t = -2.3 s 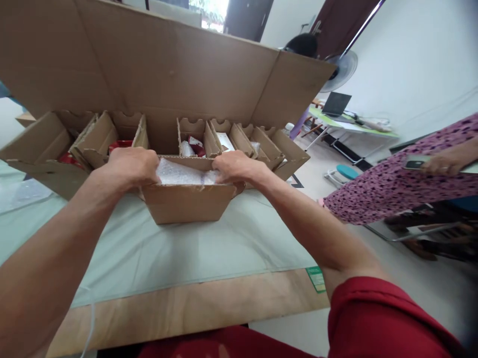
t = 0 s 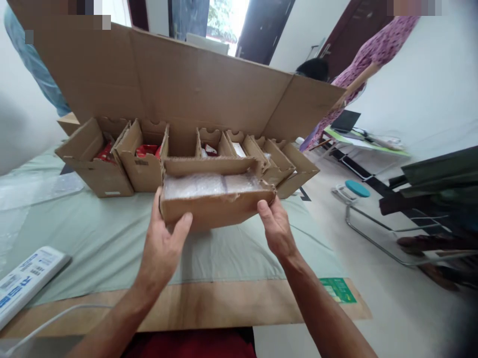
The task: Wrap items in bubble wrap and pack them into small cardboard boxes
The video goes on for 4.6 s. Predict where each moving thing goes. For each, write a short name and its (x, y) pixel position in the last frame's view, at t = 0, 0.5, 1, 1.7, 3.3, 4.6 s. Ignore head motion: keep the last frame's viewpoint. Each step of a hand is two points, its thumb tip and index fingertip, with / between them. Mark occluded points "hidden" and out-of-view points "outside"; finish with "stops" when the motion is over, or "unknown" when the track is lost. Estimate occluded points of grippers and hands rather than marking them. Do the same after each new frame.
folded bubble wrap pad: (209, 185) (164, 212) (176, 194) (182, 169) (184, 143) (184, 143)
small cardboard box with white contents: (213, 197) (163, 217) (174, 200) (182, 181) (179, 149) (179, 149)
small cardboard box with red packets: (143, 157) (143, 157) (143, 157) (143, 157) (183, 222) (197, 187)
left hand: (190, 207)/(167, 181) (179, 284)/(149, 249) (198, 258)/(167, 232) (202, 225)/(183, 200) (147, 246)/(140, 231) (179, 270)/(178, 245)
right hand: (260, 197)/(254, 179) (189, 172)/(192, 161) (198, 190)/(198, 169) (209, 186)/(201, 180) (244, 215)/(242, 196) (96, 217)/(93, 220)

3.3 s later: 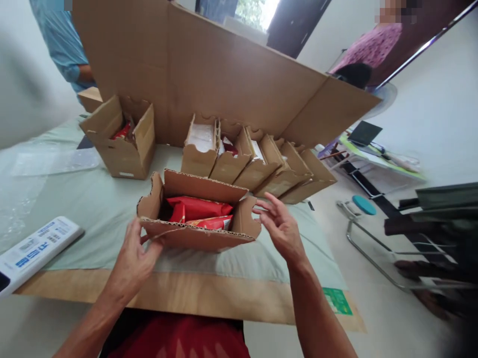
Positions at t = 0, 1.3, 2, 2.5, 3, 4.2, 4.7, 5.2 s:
small cardboard box with red packets: (199, 214) (213, 182) stops
large bubble wrap sheet: hidden (57, 153) (75, 195) (234, 270) (240, 289) (237, 285) (274, 288) (236, 273)
left hand: (161, 232)/(154, 216) (185, 259)/(186, 235) (145, 241)/(152, 229) (210, 280)/(218, 265) (236, 297)/(221, 297) (221, 272)/(206, 290) (202, 278)/(198, 257) (201, 241)/(192, 248)
right hand: (260, 216)/(259, 196) (112, 195)/(108, 199) (106, 171)/(98, 164) unknown

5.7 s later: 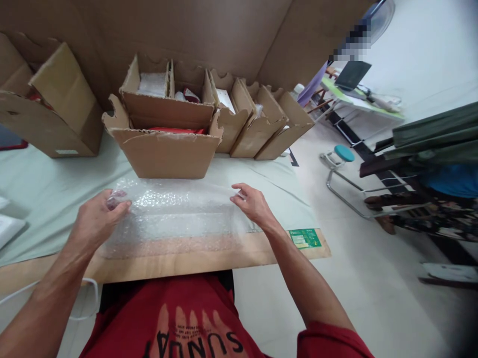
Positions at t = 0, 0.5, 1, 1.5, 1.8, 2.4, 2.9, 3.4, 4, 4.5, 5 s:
large bubble wrap sheet: (178, 219) (175, 214) (185, 213) (177, 212) (172, 213) (172, 212) (181, 216) (180, 215) (201, 256) (194, 259) (187, 222)
left hand: (129, 202)/(126, 198) (176, 210)/(173, 189) (153, 203)/(147, 185) (146, 206)/(136, 189) (171, 212)/(170, 193) (153, 255)/(157, 224) (121, 221)/(119, 222) (127, 211)/(115, 200) (172, 190)/(177, 180) (166, 284)/(188, 262) (178, 241)/(178, 238)
right hand: (231, 197)/(228, 187) (187, 202)/(187, 180) (222, 199)/(230, 185) (215, 201)/(220, 187) (191, 211)/(192, 193) (244, 231)/(229, 223) (245, 212)/(242, 217) (236, 208)/(238, 206) (227, 292)/(225, 286) (220, 294)/(206, 289) (207, 235)/(212, 216)

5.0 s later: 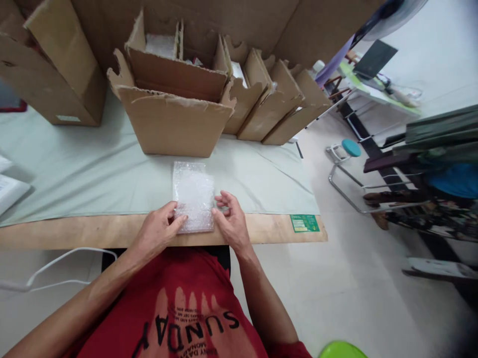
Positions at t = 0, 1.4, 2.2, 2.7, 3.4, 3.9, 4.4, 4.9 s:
small cardboard box with red packets: (176, 109) (176, 109) (176, 109) (176, 109) (176, 109) (176, 109) (176, 109) (182, 100)
large bubble wrap sheet: (193, 198) (187, 192) (183, 190) (182, 189) (181, 186) (179, 203) (198, 178) (226, 30)
left hand: (185, 215)/(184, 213) (172, 220)/(180, 217) (171, 204)/(170, 206) (172, 211)/(171, 194) (169, 187)/(165, 187) (175, 197)/(172, 186) (177, 178)/(174, 157) (147, 114)/(155, 103)
right hand: (213, 211)/(219, 194) (200, 215)/(192, 211) (202, 208)/(205, 187) (192, 206)/(183, 200) (188, 198)/(183, 189) (188, 205)/(192, 184) (206, 174)/(206, 173) (236, 31)/(235, 30)

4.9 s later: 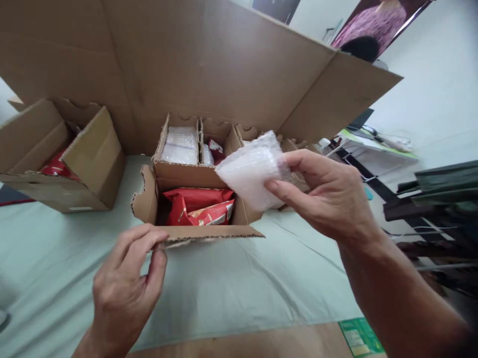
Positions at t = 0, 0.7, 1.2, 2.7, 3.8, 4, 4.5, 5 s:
small cardboard box with red packets: (198, 207) (196, 216) (196, 207) (55, 290) (108, 180) (121, 166) (114, 158) (114, 158)
small cardboard box with red and white packets: (63, 159) (63, 159) (63, 159) (63, 159) (63, 159) (63, 159) (63, 159) (61, 177)
large bubble wrap sheet: (254, 172) (175, 213) (169, 208) (58, 299) (125, 189) (135, 170) hidden hidden
left hand: (159, 241)/(170, 231) (157, 251)/(170, 244) (151, 242)/(109, 210) outside/(32, 342) (150, 233)/(109, 203) (158, 207)/(122, 181) (146, 295)/(151, 263) (39, 347)/outside
right hand: (265, 176)/(263, 171) (167, 202)/(161, 203) (264, 201)/(259, 194) (165, 241)/(152, 211) (168, 237)/(160, 226) (168, 238)/(159, 226) (145, 228)/(134, 218) (39, 200)/(41, 204)

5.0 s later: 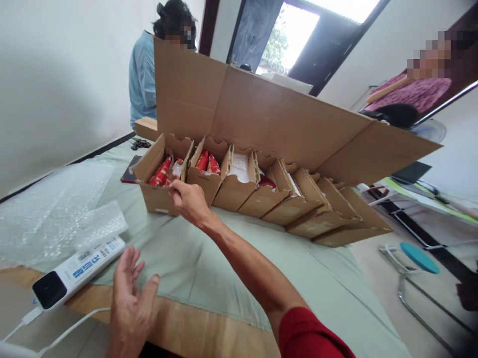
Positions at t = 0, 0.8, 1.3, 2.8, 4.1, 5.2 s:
small cardboard box with red and white packets: (162, 175) (246, 246) (246, 221) (240, 220) stops
small bubble wrap sheet: (97, 225) (97, 225) (97, 225) (228, 292) (258, 302) (242, 315)
left hand: (158, 272)/(135, 247) (214, 278)/(195, 247) (219, 239)/(199, 211) (216, 289)/(209, 271) (228, 293)/(226, 278) (208, 296)/(206, 272)
right hand: (170, 186)/(166, 189) (291, 293)/(284, 254) (263, 253)/(260, 240) (231, 332)/(231, 317) (296, 300)/(286, 294) (277, 305)/(272, 291)

